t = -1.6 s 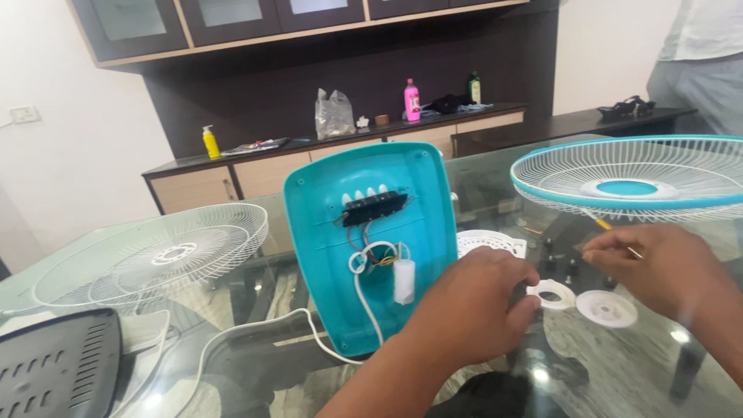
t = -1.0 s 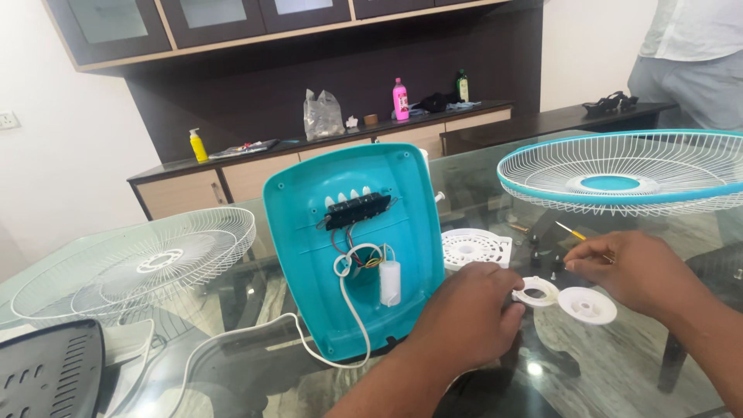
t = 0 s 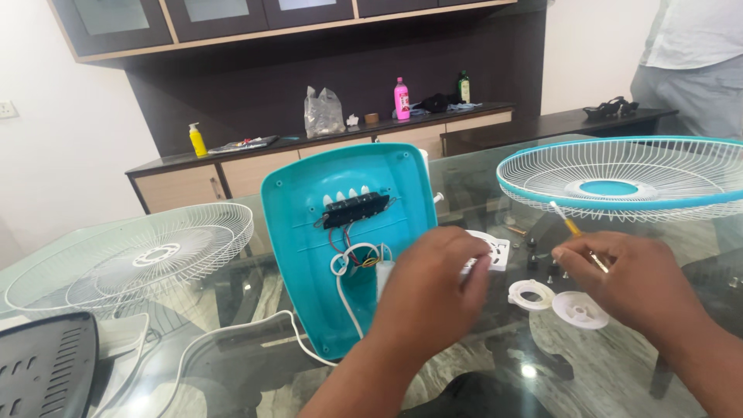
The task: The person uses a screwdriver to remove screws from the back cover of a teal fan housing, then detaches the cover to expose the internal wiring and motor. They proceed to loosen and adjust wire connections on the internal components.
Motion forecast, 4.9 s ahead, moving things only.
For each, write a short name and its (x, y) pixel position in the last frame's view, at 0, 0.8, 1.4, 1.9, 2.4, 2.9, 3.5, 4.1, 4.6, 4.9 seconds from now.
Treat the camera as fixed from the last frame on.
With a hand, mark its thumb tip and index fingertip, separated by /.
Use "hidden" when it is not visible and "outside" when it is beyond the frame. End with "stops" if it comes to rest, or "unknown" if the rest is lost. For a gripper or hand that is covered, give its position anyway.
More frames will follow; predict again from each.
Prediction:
yellow screwdriver: (578, 235) (406, 226) (406, 244) (413, 246) (409, 242) (410, 243) (402, 253) (414, 244) (421, 236) (418, 234)
white cylindrical capacitor: (384, 278) (382, 278) (369, 278) (379, 276) (375, 277) (376, 282) (369, 292) (377, 285) hidden hidden
white power cord: (287, 311) (245, 327) (250, 325) (258, 325) (256, 321) (254, 322) (248, 325) (252, 330) (254, 334) (254, 337)
left hand: (485, 265)/(482, 257) (345, 278)/(316, 252) (353, 291)/(316, 260) (360, 287)/(340, 272) (358, 264)/(346, 266) (356, 269)/(335, 246) (342, 270)/(325, 266) (363, 275)/(359, 263) (365, 284)/(379, 258) (376, 265)/(378, 246)
right hand: (558, 255)/(566, 251) (376, 275)/(388, 237) (378, 283)/(389, 257) (378, 284)/(396, 259) (380, 289)/(393, 265) (385, 291)/(395, 271) (379, 301)/(389, 277) (382, 289)/(400, 267) (397, 273)/(399, 256) (390, 272)/(388, 243)

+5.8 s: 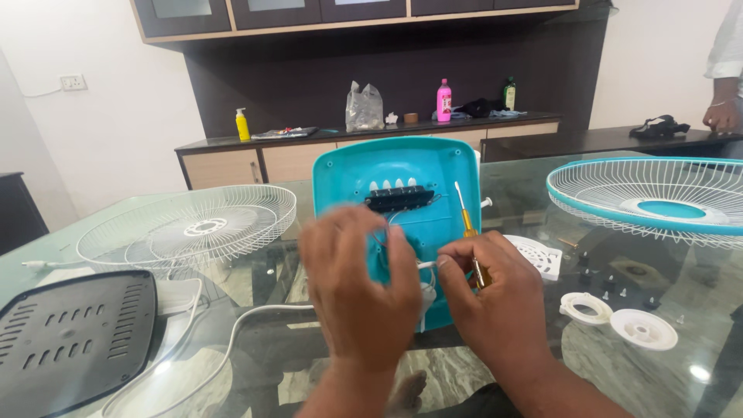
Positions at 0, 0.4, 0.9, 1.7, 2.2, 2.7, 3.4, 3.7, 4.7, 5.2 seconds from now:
teal fan base housing: (401, 224) (391, 232) (390, 235) (395, 236) (396, 236) (396, 228) (403, 226) (409, 228) (403, 224) (401, 222)
yellow screwdriver: (469, 231) (460, 223) (428, 166) (426, 173) (478, 207) (507, 212) (426, 266) (427, 265) (434, 287) (436, 283)
black switch block with white buttons: (399, 200) (399, 200) (393, 202) (394, 209) (429, 230) (451, 234) (390, 301) (384, 304) (387, 345) (390, 345)
white cylindrical capacitor: (426, 298) (426, 298) (426, 298) (426, 298) (426, 298) (426, 298) hidden hidden (414, 326) (424, 335)
white power cord: (296, 308) (317, 308) (322, 311) stops
left hand: (393, 235)/(381, 229) (341, 181)/(339, 172) (344, 201)/(368, 197) (350, 198)/(379, 199) (341, 189)/(371, 195) (320, 183)/(348, 205) (325, 182)/(364, 202) (345, 191)/(376, 211) (343, 199)/(354, 225) (344, 201)/(358, 222)
right hand: (443, 261)/(447, 256) (428, 251)/(433, 242) (413, 222)/(408, 179) (415, 223)/(406, 188) (436, 254)/(448, 213) (452, 256)/(477, 225) (406, 328)/(408, 286) (397, 329)/(400, 279) (407, 342)/(411, 282) (418, 317)/(413, 266)

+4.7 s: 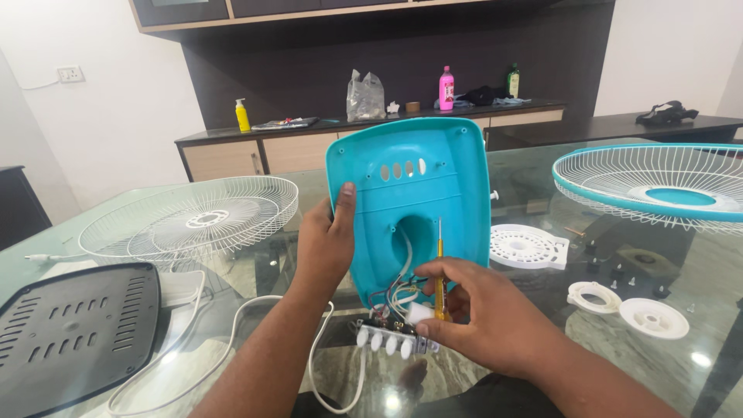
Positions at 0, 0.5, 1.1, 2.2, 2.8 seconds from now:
yellow screwdriver: (440, 276) (443, 272) (465, 243) (457, 272) (461, 299)
left hand: (347, 187)/(359, 213) (348, 189)/(363, 211) (363, 202)/(370, 208) (322, 191)/(300, 167) (377, 349)/(379, 313)
right hand: (412, 331)/(417, 272) (424, 306)/(418, 255) (465, 241)/(453, 222) (432, 275)/(437, 267) (439, 301)/(448, 282)

